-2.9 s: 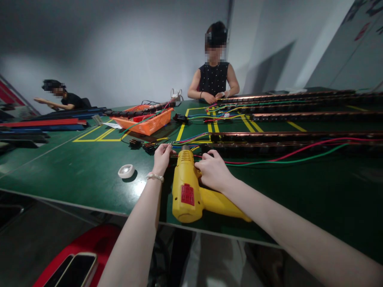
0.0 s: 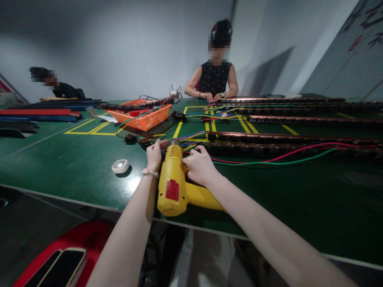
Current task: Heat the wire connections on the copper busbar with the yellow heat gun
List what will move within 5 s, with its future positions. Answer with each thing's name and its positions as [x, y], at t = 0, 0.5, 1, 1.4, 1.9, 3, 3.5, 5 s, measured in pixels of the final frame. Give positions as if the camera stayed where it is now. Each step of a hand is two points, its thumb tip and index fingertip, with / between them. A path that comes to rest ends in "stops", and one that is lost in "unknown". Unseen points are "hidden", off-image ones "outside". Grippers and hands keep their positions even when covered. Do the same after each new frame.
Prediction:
yellow heat gun: [177, 186] [172, 184] [192, 185] [193, 185] [192, 186] [173, 184] [190, 185] [201, 186]
copper busbar with colored wires: [278, 151] [276, 152] [277, 152] [279, 152] [282, 152] [278, 151] [270, 150] [271, 151]
right hand: [190, 169]/[187, 168] [186, 169]/[184, 168] [203, 171]/[200, 170] [205, 170]/[201, 169] [203, 170]/[200, 169] [186, 169]/[184, 167] [199, 171]/[197, 170] [209, 170]/[207, 170]

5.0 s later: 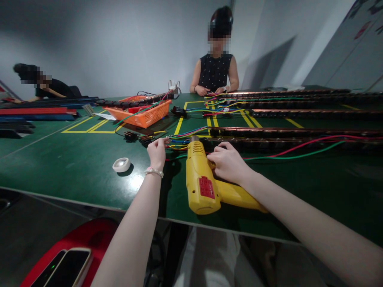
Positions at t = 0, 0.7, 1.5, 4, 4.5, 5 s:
yellow heat gun: [205, 183] [180, 183] [212, 191] [203, 167] stops
copper busbar with colored wires: [279, 145] [288, 144] [307, 143] [311, 140] [308, 131] hidden
copper busbar with colored wires: [278, 133] [278, 133] [278, 133] [242, 103] [237, 100] [289, 144]
left hand: [162, 139]/[169, 139] [160, 137]/[168, 139] [168, 140]/[170, 140] [233, 161]/[244, 143] [224, 138]/[234, 132] unknown
right hand: [214, 166]/[212, 166] [192, 166]/[189, 164] [217, 173]/[213, 171] [244, 107]/[248, 97] [244, 107]/[236, 87] [280, 149]/[275, 121]

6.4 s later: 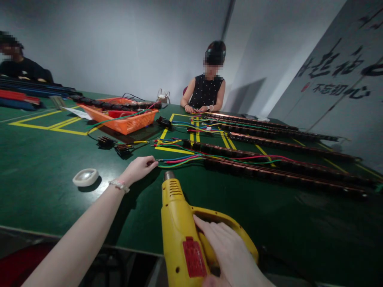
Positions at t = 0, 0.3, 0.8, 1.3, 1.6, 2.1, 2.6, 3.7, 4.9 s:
yellow heat gun: [189, 235] [179, 234] [178, 224] [213, 210] [216, 210] [187, 216] [155, 224] [210, 215] [158, 223]
left hand: [159, 163]/[155, 168] [160, 163]/[151, 171] [157, 163]/[148, 171] [155, 162]/[147, 171] [156, 161]/[149, 170] stops
right hand: outside/[192, 221] outside/[180, 210] outside/[176, 202] [204, 255]/[215, 193] [205, 250]/[219, 194] [168, 270]/[192, 197] outside/[158, 203] [199, 256]/[216, 198] outside/[166, 201]

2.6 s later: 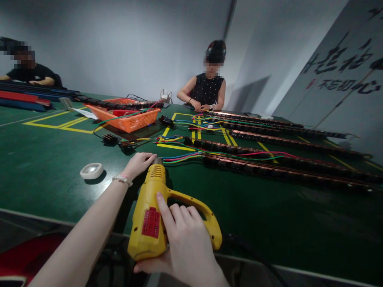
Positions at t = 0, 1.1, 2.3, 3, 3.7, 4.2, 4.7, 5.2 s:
yellow heat gun: [155, 214] [209, 206] [158, 213] [175, 212] [208, 202] [188, 206] [159, 212] [141, 214]
right hand: [131, 275]/[159, 193] [197, 244]/[214, 190] [134, 279]/[166, 192] [164, 271]/[179, 192] [197, 236]/[216, 187] [169, 245]/[195, 190] [132, 268]/[166, 195] [112, 276]/[148, 194]

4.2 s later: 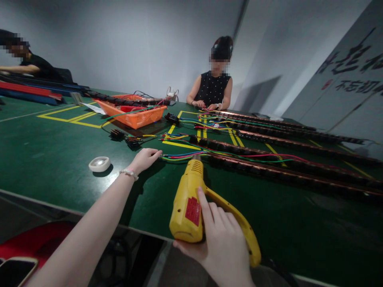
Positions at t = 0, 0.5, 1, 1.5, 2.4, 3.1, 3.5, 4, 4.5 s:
yellow heat gun: [193, 204] [165, 208] [146, 209] [147, 209] [206, 202] [207, 202] [184, 205] [153, 211] [177, 207]
right hand: [173, 242]/[201, 189] [137, 261]/[172, 192] [118, 266]/[154, 190] [120, 270]/[155, 192] [191, 239]/[213, 187] [191, 230]/[215, 188] [163, 242]/[193, 190] [129, 272]/[162, 191] [167, 256]/[178, 188]

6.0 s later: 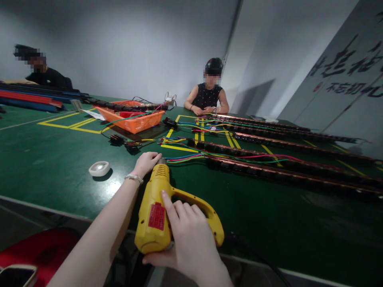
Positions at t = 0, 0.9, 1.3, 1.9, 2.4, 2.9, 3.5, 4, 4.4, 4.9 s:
yellow heat gun: [160, 210] [203, 201] [208, 198] [181, 203] [158, 210] [188, 206] [205, 199] [192, 200] [163, 208] [166, 209]
right hand: [144, 271]/[165, 192] [195, 244]/[205, 186] [194, 234]/[214, 186] [164, 249]/[188, 188] [138, 270]/[163, 193] [178, 261]/[190, 189] [192, 236]/[212, 187] [176, 234]/[199, 186] [141, 259]/[169, 191] [149, 265]/[169, 192]

